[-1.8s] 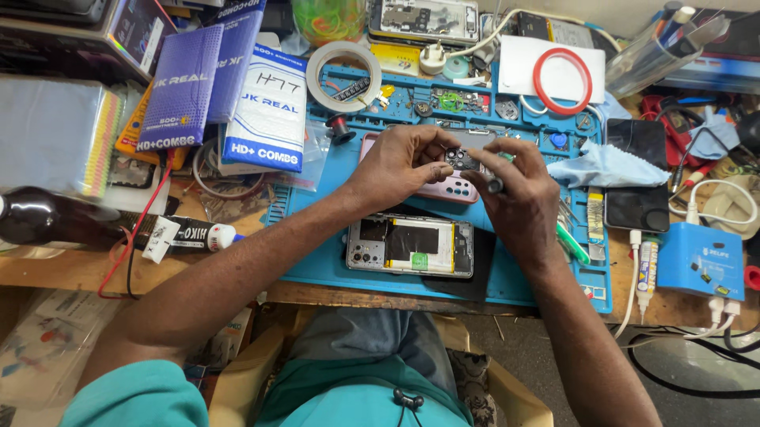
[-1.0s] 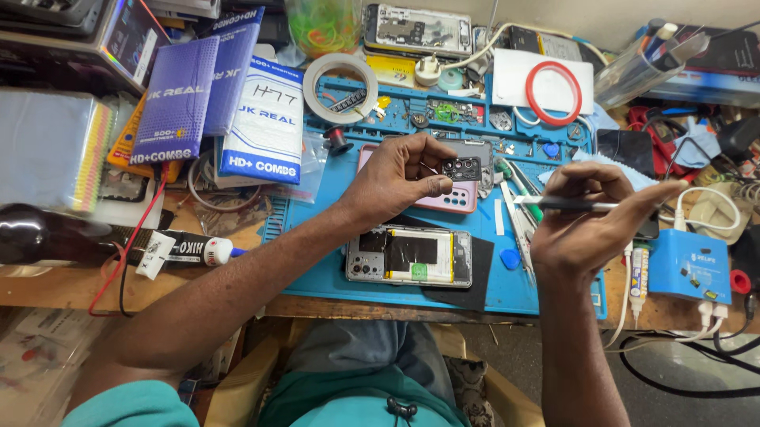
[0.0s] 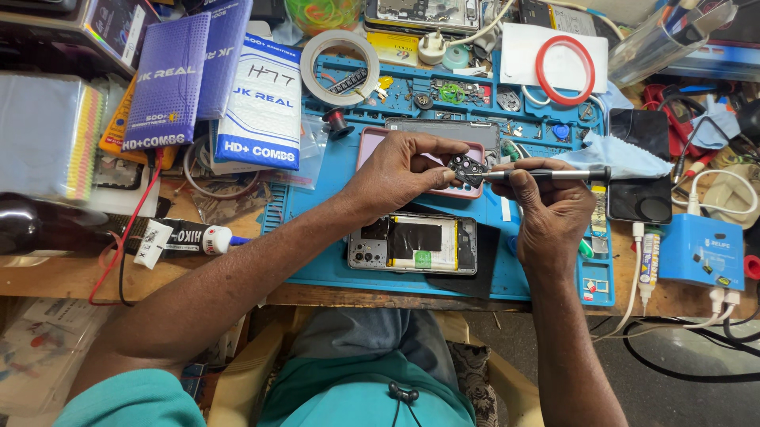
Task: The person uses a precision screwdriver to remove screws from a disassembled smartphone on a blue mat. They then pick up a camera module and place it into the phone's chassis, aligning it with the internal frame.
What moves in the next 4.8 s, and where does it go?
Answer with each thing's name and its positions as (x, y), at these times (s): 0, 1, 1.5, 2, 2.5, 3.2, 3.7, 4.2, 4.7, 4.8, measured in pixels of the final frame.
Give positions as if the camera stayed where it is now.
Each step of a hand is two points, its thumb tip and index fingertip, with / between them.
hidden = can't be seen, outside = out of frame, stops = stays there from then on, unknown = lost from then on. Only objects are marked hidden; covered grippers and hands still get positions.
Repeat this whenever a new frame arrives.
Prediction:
black camera lens module: (467, 171) (469, 167) (467, 175) (473, 170) (480, 166) (475, 145) (479, 154) (431, 96) (281, 221) (280, 233)
precision screwdriver: (544, 174) (506, 185) (478, 206) (495, 206) (507, 210) (493, 233) (529, 167) (528, 175) (534, 183) (530, 195)
left hand: (453, 177)/(466, 147) (456, 180)/(465, 156) (456, 186)/(468, 165) (459, 183)/(471, 158) (460, 180)/(474, 154) (456, 163)/(463, 139) (461, 176)/(471, 150) (409, 112)/(410, 93) (267, 218)/(266, 206) (265, 226)/(267, 217)
right hand: (516, 170)/(516, 165) (494, 182)/(495, 173) (473, 198)/(478, 179) (479, 184)/(491, 179) (491, 182)/(499, 179) (470, 211)/(488, 196) (490, 161)/(491, 161) (527, 196)/(528, 176) (550, 220)/(549, 202) (540, 222)/(543, 207)

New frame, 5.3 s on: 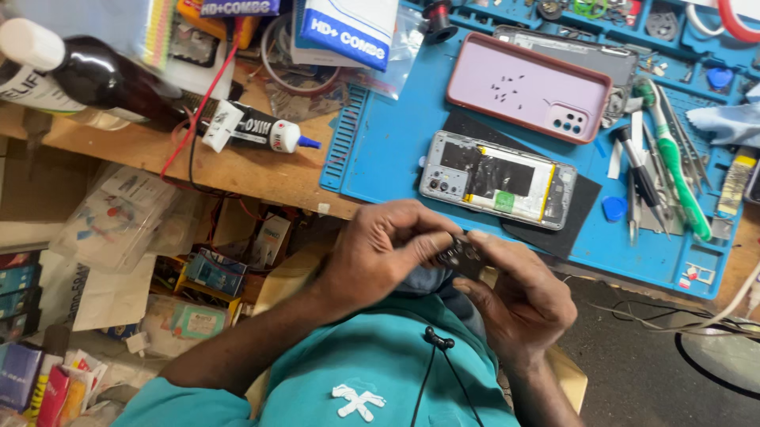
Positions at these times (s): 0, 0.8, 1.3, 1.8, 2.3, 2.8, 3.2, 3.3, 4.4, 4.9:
black camera lens module: (461, 255) (512, 215) (488, 204) (462, 177) (446, 179) (450, 184) (458, 182) (458, 183) hidden (449, 188)
left hand: (447, 241)/(457, 233) (433, 228)/(443, 198) (460, 200)/(463, 187) (409, 167)/(418, 146) (405, 194)/(433, 168) (402, 208)/(428, 182) (408, 218)/(443, 179) (409, 224)/(443, 179) (438, 224)/(466, 172) (434, 208)/(476, 133)
right hand: (458, 287)/(490, 243) (522, 235)/(540, 198) (483, 222)/(506, 191) (468, 192)/(466, 171) (457, 200)/(452, 178) (462, 205)/(458, 186) (461, 222)/(461, 191) (462, 226)/(462, 195) (516, 225)/(552, 159) (519, 232)/(564, 149)

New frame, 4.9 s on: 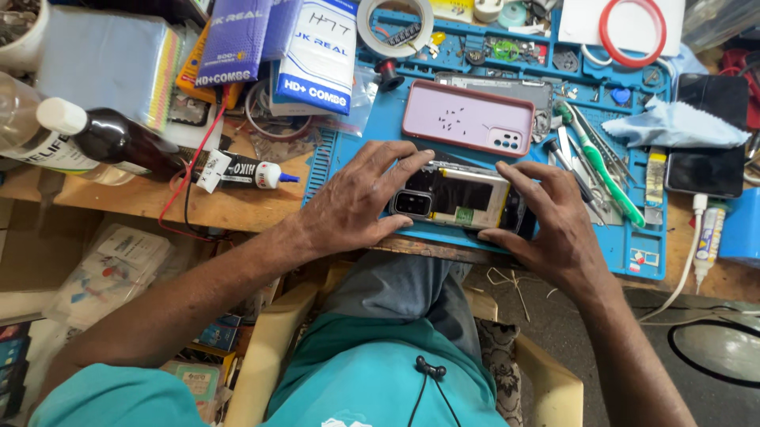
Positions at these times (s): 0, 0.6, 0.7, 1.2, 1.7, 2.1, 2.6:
black camera lens module: (413, 204) (352, 129) (325, 140) (230, 129) hidden hidden hidden
disassembled smartphone chassis: (458, 198) (386, 166) (361, 173) (286, 158) (278, 194) (314, 205) (326, 178)
black sheet with a notch: (467, 160) (467, 160) (467, 160) (455, 195) (415, 192) stops
left hand: (404, 224)/(426, 154) (368, 183)/(379, 154) (339, 178)/(354, 160) (244, 165)/(263, 138) (239, 192)/(250, 155) (358, 204)/(361, 172) (310, 145)/(308, 106)
right hand: (482, 237)/(502, 160) (425, 199)/(422, 191) (396, 221)/(396, 201) (498, 212)/(490, 203) (454, 230)/(457, 207) (641, 299)/(648, 266) (672, 286)/(695, 257)

